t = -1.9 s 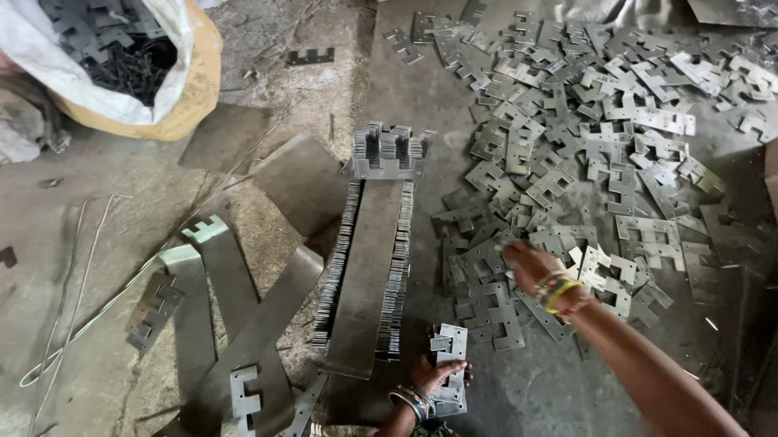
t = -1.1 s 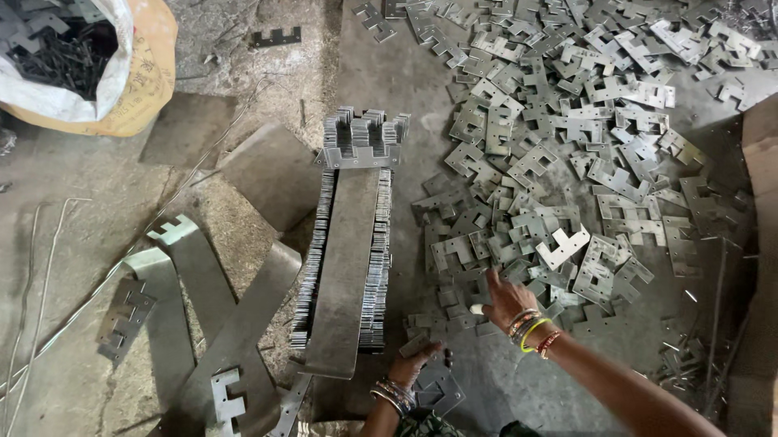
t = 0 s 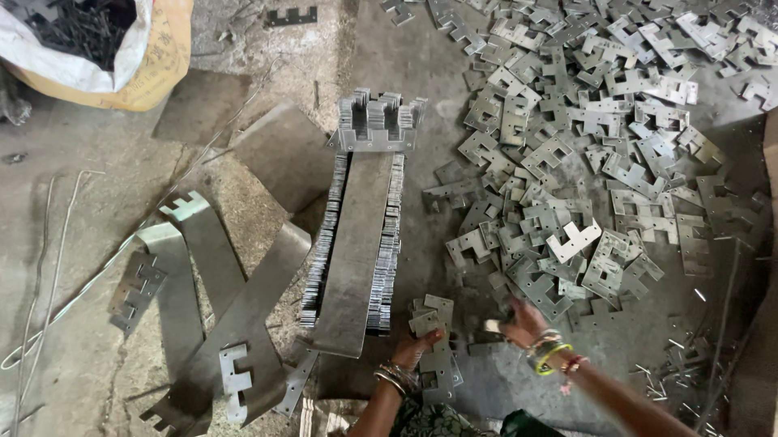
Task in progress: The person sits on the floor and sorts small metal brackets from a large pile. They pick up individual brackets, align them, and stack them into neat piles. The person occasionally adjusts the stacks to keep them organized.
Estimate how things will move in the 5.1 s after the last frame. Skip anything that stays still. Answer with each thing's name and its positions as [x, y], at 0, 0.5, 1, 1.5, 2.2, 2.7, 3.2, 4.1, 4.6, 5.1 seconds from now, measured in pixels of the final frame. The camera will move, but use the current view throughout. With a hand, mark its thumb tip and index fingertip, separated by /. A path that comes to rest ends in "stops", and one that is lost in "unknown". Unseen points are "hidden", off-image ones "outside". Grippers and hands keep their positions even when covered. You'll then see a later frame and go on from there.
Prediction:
bunch of E-shaped metal brackets: [435, 347] [435, 349] [434, 346] [436, 342] [427, 334] [434, 343] [437, 337] [443, 333] [438, 333] [434, 336]
left hand: [444, 331]/[440, 325] [444, 330]/[440, 323] [436, 324]/[428, 315] [415, 306]/[425, 312] [416, 305]/[441, 315] [420, 309]/[429, 307] [432, 317]/[441, 317] [447, 341]/[447, 328] [445, 334]/[447, 329] [425, 316]/[446, 320]
right hand: [495, 323]/[503, 293] [516, 351]/[504, 329] [469, 290]/[482, 263] [473, 329]/[484, 305] [504, 335]/[503, 307] [529, 304]/[532, 278] [524, 288]/[531, 262] [535, 293]/[563, 282] [526, 268]/[522, 247] [491, 287]/[488, 266]

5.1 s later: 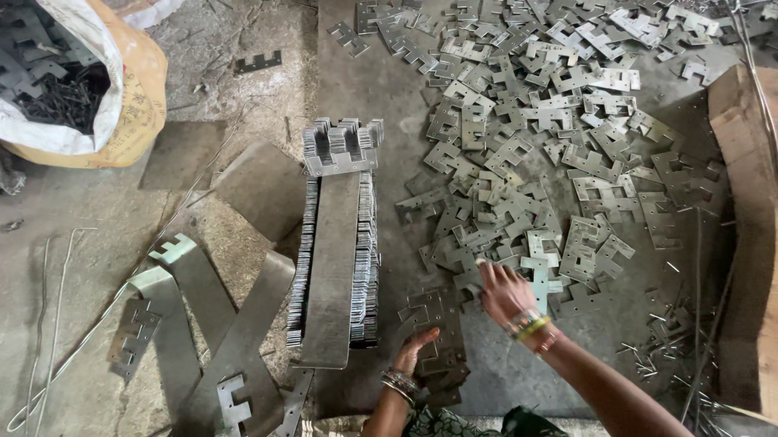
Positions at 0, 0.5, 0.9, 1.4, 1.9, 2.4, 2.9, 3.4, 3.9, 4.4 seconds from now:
bunch of E-shaped metal brackets: [436, 344] [419, 348] [421, 340] [424, 343] [437, 345] [430, 341] [436, 342] [433, 351] [435, 342] [445, 342]
left hand: [423, 325]/[447, 326] [388, 321]/[424, 321] [396, 320]/[425, 319] [394, 317]/[427, 318] [415, 325]/[446, 330] [401, 321]/[417, 325] [404, 317]/[423, 320] [408, 326]/[430, 327] [418, 313]/[444, 314] [433, 320]/[447, 316]
right hand: [486, 286]/[480, 265] [456, 301]/[453, 282] [457, 283]/[456, 257] [505, 293]/[501, 269] [512, 304]/[514, 274] [520, 294]/[527, 277] [525, 280]/[540, 251] [531, 299]/[526, 277] [520, 324]/[497, 297] [490, 323]/[483, 301]

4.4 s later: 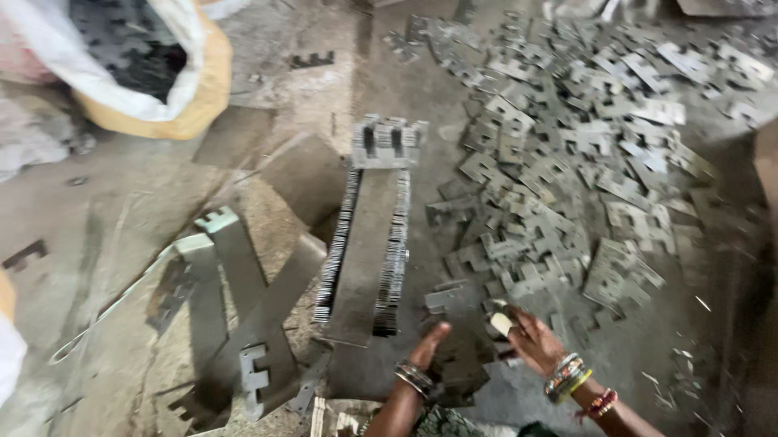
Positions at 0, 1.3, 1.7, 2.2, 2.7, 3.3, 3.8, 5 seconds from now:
bunch of E-shaped metal brackets: [459, 346] [387, 171] [381, 166] [386, 155] [393, 158] [388, 154] [388, 162] [386, 170]
left hand: [450, 322]/[463, 321] [380, 200]/[330, 139] [374, 185]/[335, 135] [380, 183]/[341, 136] [359, 118]/[363, 120] [358, 259]/[357, 257] [377, 379]/[365, 369] [387, 358]/[366, 338]
right hand: [507, 334]/[502, 311] [420, 184]/[444, 148] [390, 198]/[424, 152] [401, 182]/[449, 147] [418, 149]/[439, 146] [397, 189]/[390, 154] [399, 193]/[394, 157] [408, 197]/[408, 157]

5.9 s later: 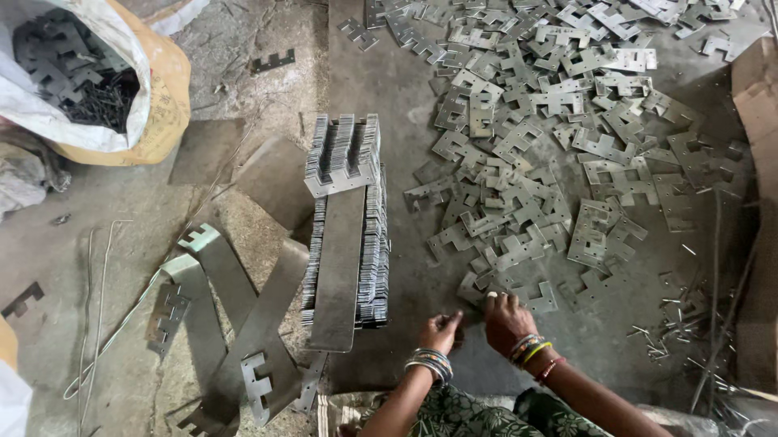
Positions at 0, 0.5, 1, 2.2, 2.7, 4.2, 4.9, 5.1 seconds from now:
bunch of E-shaped metal brackets: hidden [457, 318] [448, 325] [449, 335] [443, 333] [442, 324] [466, 337] [471, 337]
left hand: [460, 310]/[445, 317] [428, 292]/[461, 295] [420, 297]/[452, 300] [443, 310]/[462, 320] [424, 310]/[450, 316] [429, 313]/[441, 313] [451, 309]/[478, 320] [461, 313]/[481, 322]
right hand: [492, 324]/[493, 305] [503, 312]/[515, 291] [516, 305]/[527, 273] [518, 278]/[501, 260] [507, 290]/[494, 262] [495, 288]/[501, 263] [580, 304]/[624, 291] [577, 303]/[613, 287]

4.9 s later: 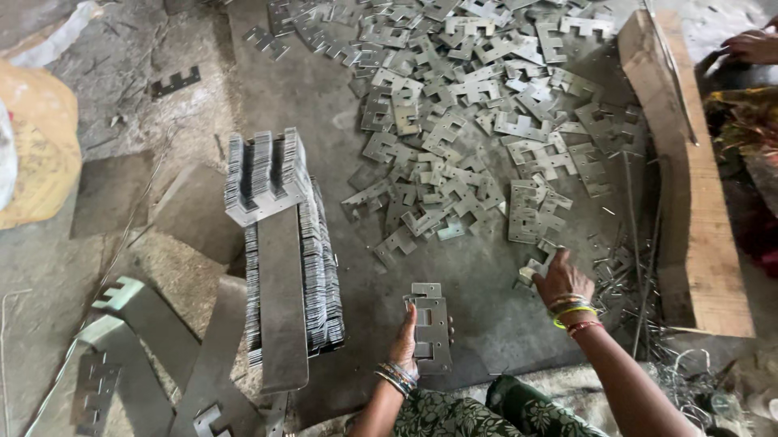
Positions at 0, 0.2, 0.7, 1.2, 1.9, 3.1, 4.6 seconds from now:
grey E-shaped metal bracket: [536, 266] [537, 265] [522, 294] hidden hidden hidden hidden
left hand: [410, 305]/[439, 310] [421, 307]/[442, 311] [425, 309]/[437, 307] [413, 305]/[428, 307] [425, 300]/[443, 307] [415, 308]/[432, 314] [416, 297]/[450, 313]
right hand: [529, 274]/[563, 254] [526, 273]/[554, 252] [522, 295]/[528, 284] [508, 227]/[528, 208] [496, 301]/[478, 290] [508, 286]/[501, 272] [494, 290]/[479, 264]

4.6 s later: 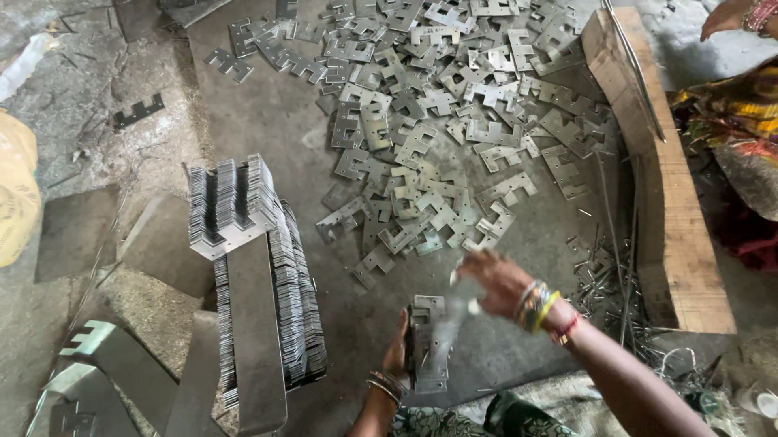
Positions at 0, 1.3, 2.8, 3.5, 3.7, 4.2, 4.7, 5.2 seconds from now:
bunch of E-shaped metal brackets: [428, 344] [410, 342] [396, 352] [389, 349] [384, 349] [389, 338] [382, 341] [380, 342]
left hand: [403, 311]/[438, 324] [382, 319]/[415, 325] [383, 330]/[409, 341] [369, 326]/[407, 332] [365, 337]/[396, 334] [368, 335]/[404, 332] [366, 337]/[388, 333] [350, 335]/[386, 330]
right hand: [480, 297]/[464, 272] [464, 300]/[457, 301] [454, 287]/[446, 260] [437, 256]/[413, 244] [441, 255]/[412, 241] [419, 288]/[406, 265] [419, 279]/[409, 265] [451, 261]/[423, 245]

